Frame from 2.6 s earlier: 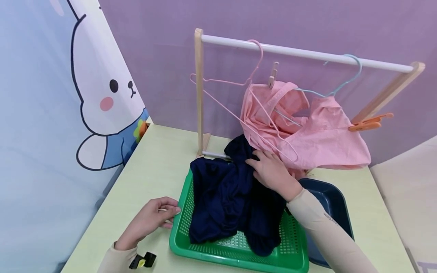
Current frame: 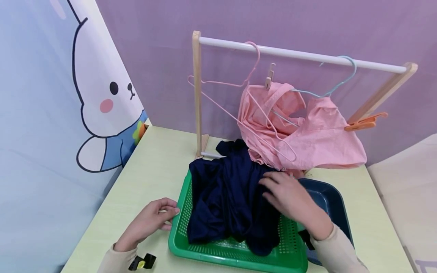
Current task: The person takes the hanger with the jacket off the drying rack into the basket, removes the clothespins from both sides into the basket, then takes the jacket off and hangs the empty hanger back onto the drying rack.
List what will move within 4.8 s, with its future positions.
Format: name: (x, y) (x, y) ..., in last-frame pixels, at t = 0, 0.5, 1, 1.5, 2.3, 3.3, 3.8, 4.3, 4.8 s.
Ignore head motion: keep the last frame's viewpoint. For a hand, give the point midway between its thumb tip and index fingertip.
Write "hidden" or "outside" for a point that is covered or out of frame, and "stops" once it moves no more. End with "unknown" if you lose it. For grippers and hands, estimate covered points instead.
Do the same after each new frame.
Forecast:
right hand: (260, 190) (276, 174) (277, 175) (275, 205) (248, 237) (255, 170) (257, 164) (262, 181) (262, 200)

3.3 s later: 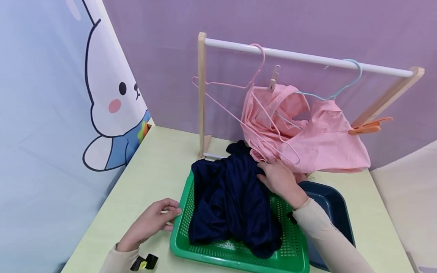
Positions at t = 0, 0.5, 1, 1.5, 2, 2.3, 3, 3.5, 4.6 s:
navy blue garment: (234, 201) (234, 202) (235, 203) (235, 206) (231, 203) (230, 203) (230, 205) (232, 206) (224, 212)
right hand: (257, 171) (259, 166) (265, 183) (265, 202) (253, 232) (247, 218) (238, 188) (242, 169) (240, 235)

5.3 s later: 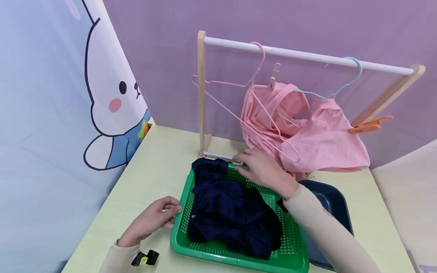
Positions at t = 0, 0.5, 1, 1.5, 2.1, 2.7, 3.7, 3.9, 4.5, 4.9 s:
right hand: (232, 166) (221, 164) (219, 165) (229, 167) (253, 239) (237, 242) (242, 169) (242, 167) (250, 197) (242, 229)

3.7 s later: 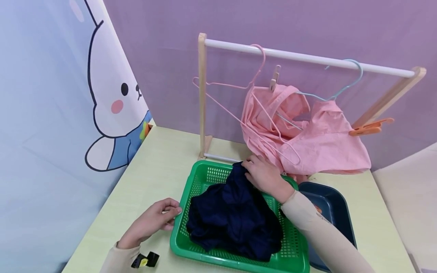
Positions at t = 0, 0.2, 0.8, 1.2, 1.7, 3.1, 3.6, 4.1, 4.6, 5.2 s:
pink jacket: (306, 140) (306, 140) (306, 140) (306, 140) (306, 140) (306, 140) (305, 140) (305, 140) (308, 140) (319, 138)
light blue wire hanger: (332, 98) (332, 98) (332, 98) (332, 98) (332, 98) (332, 98) (332, 98) (331, 98) (336, 94) (363, 93)
orange clothespin: (368, 129) (368, 129) (368, 129) (368, 129) (368, 129) (368, 129) (368, 129) (369, 129) (376, 124) (408, 130)
beige clothespin: (274, 80) (274, 80) (274, 80) (274, 80) (274, 80) (274, 80) (274, 80) (274, 81) (276, 78) (294, 70)
left hand: (180, 210) (180, 210) (180, 211) (180, 210) (180, 209) (203, 174) (204, 175) (200, 174) (201, 171) (222, 140)
right hand: (242, 170) (243, 168) (251, 199) (243, 231) (249, 222) (359, 155) (362, 147) (362, 147) (370, 143) (396, 148)

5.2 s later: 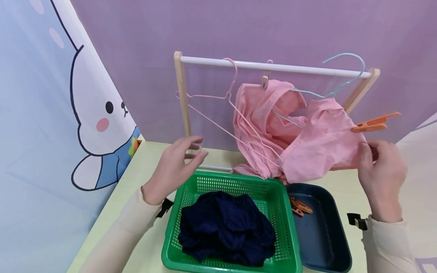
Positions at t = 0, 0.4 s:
pink jacket: (298, 139) (307, 144)
light blue wire hanger: (329, 95) (341, 103)
orange clothespin: (372, 125) (382, 135)
beige clothespin: (266, 78) (276, 83)
left hand: (204, 148) (228, 124)
right hand: (366, 143) (376, 152)

